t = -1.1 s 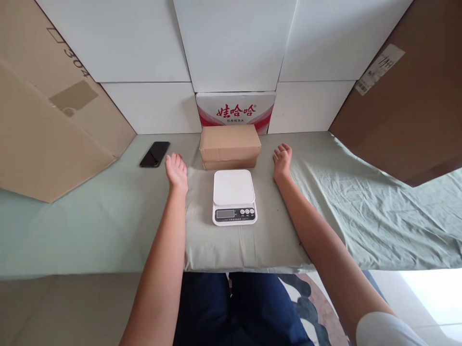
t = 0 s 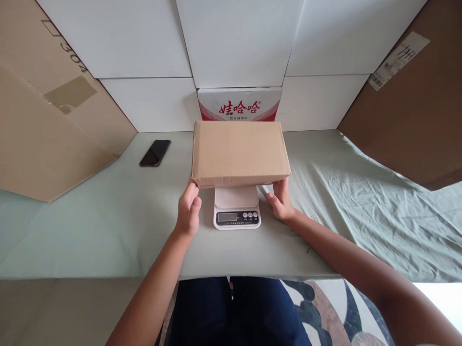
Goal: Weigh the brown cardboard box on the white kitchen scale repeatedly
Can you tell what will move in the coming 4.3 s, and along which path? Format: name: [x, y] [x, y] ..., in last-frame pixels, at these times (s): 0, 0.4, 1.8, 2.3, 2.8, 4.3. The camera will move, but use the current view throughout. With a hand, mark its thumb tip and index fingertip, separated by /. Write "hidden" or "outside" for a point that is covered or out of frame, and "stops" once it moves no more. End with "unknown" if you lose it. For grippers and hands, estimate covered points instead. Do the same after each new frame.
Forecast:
brown cardboard box: [240, 154] [236, 169] [237, 171] [238, 172] [237, 171] [236, 143]
left hand: [199, 195]/[203, 171] [195, 211]/[199, 185] [196, 207]/[200, 184] [193, 206]/[195, 182] [192, 206]/[194, 181] [203, 152]/[212, 150]
right hand: [267, 194]/[273, 165] [267, 202]/[271, 170] [270, 200]/[275, 170] [275, 197]/[281, 168] [281, 192]/[284, 165] [257, 152]/[265, 132]

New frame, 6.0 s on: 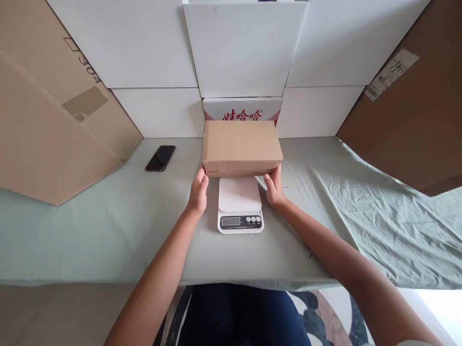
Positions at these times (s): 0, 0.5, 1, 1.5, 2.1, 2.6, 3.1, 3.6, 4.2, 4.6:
brown cardboard box: [241, 148] [242, 176] [241, 179] [240, 179] [241, 178] [242, 179] [242, 179] [242, 179] [241, 142] [237, 152]
left hand: [207, 174]/[211, 159] [196, 213]/[207, 189] [195, 214]/[205, 189] [194, 215]/[205, 190] [193, 216]/[200, 188] [185, 217]/[194, 186] [189, 216]/[203, 189] [192, 214]/[205, 189] [200, 168]/[206, 153] [206, 161]/[213, 157]
right hand: [266, 175]/[269, 155] [278, 202]/[276, 177] [278, 207]/[277, 183] [279, 204]/[278, 181] [284, 201]/[285, 179] [288, 197]/[286, 178] [281, 202]/[280, 178] [280, 201]/[279, 177] [269, 165]/[278, 136] [257, 163]/[267, 143]

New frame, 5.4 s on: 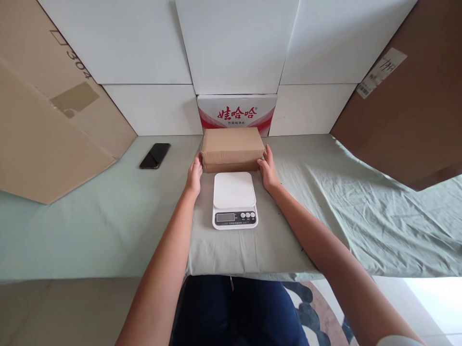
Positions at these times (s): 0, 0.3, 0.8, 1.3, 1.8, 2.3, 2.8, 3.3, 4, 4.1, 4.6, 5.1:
brown cardboard box: [232, 149] [233, 150] [233, 150] [233, 150] [233, 145] [235, 171] [235, 175] [236, 175] [236, 174] [236, 174] [235, 174] [236, 158]
left hand: [196, 156]/[202, 151] [199, 157]/[206, 150] [200, 157]/[209, 152] [202, 158]/[209, 153] [200, 160]/[206, 150] [192, 208]/[197, 180] [186, 204]/[197, 182] [188, 202]/[194, 183] [191, 202]/[195, 183] [191, 203]/[193, 182] [189, 204]/[196, 181] [191, 178]/[199, 161]
right hand: [258, 160]/[266, 144] [254, 163]/[256, 143] [253, 163]/[261, 141] [252, 164]/[261, 142] [252, 166]/[269, 139] [264, 203]/[280, 170] [267, 206]/[281, 175] [270, 203]/[281, 172] [270, 203]/[281, 172] [271, 202]/[284, 171] [273, 200]/[276, 172] [265, 176]/[268, 153]

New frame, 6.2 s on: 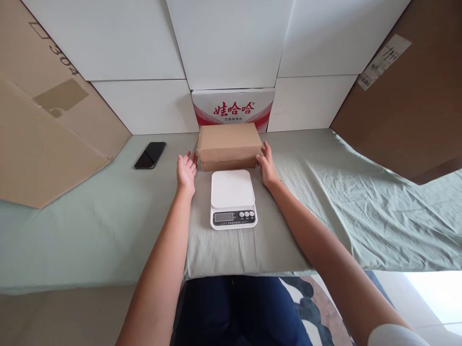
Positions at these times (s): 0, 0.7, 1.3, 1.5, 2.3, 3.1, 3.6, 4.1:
brown cardboard box: [229, 146] [229, 146] [228, 138] [225, 143] [232, 171] stops
left hand: [177, 154]/[191, 149] [198, 153]/[203, 150] [194, 155]/[200, 145] [184, 171]/[192, 154] [186, 209]/[194, 182] [184, 209]/[195, 183] [171, 213]/[186, 179] [178, 210]/[196, 184]
right hand: [257, 154]/[264, 141] [248, 160]/[251, 141] [247, 164]/[261, 136] [250, 179]/[263, 146] [263, 200]/[267, 173] [264, 198]/[267, 177] [271, 194]/[278, 170] [266, 196]/[268, 172]

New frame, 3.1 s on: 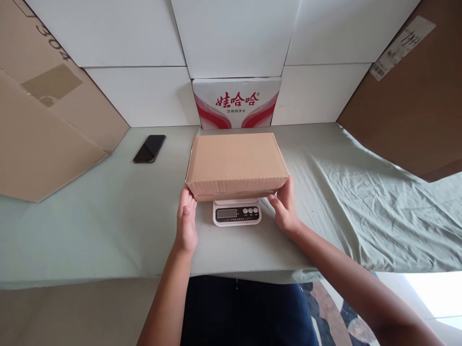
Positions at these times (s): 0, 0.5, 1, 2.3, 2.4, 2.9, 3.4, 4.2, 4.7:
brown cardboard box: [237, 167] [237, 168] [237, 168] [229, 140] [230, 140] [230, 141] [230, 141] [230, 140] [232, 131]
left hand: [186, 205]/[197, 178] [172, 209]/[187, 174] [179, 207]/[198, 179] [200, 151]/[203, 145] [199, 151]/[202, 144] [186, 148]/[188, 143] [194, 149]/[199, 142] [200, 150]/[205, 145] [195, 160]/[200, 144]
right hand: [269, 195]/[273, 173] [277, 191]/[285, 165] [272, 192]/[273, 167] [253, 148]/[259, 130] [254, 148]/[260, 130] [270, 146]/[277, 133] [263, 146]/[266, 134] [252, 151]/[253, 136] [254, 162]/[272, 129]

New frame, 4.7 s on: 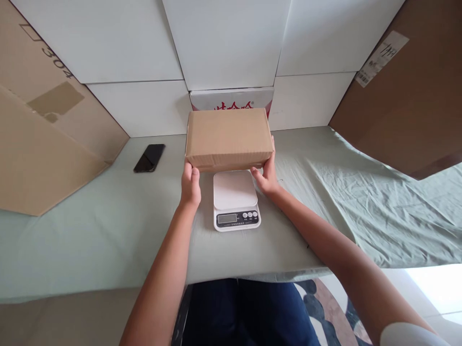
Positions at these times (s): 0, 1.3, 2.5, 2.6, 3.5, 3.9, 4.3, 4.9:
brown cardboard box: [229, 139] [234, 174] [233, 174] [233, 174] [233, 173] [232, 139] [231, 148] [231, 148]
left hand: [195, 168]/[199, 153] [192, 212]/[200, 186] [180, 211]/[182, 179] [181, 211]/[182, 179] [192, 212]/[196, 183] [191, 158]/[197, 143] [195, 158]/[199, 148] [171, 158]/[175, 150]
right hand: [251, 167]/[267, 136] [263, 196]/[274, 165] [287, 177]/[287, 158] [287, 176]/[286, 159] [270, 191]/[270, 167] [261, 153]/[263, 132] [256, 153]/[257, 138] [287, 146]/[289, 139]

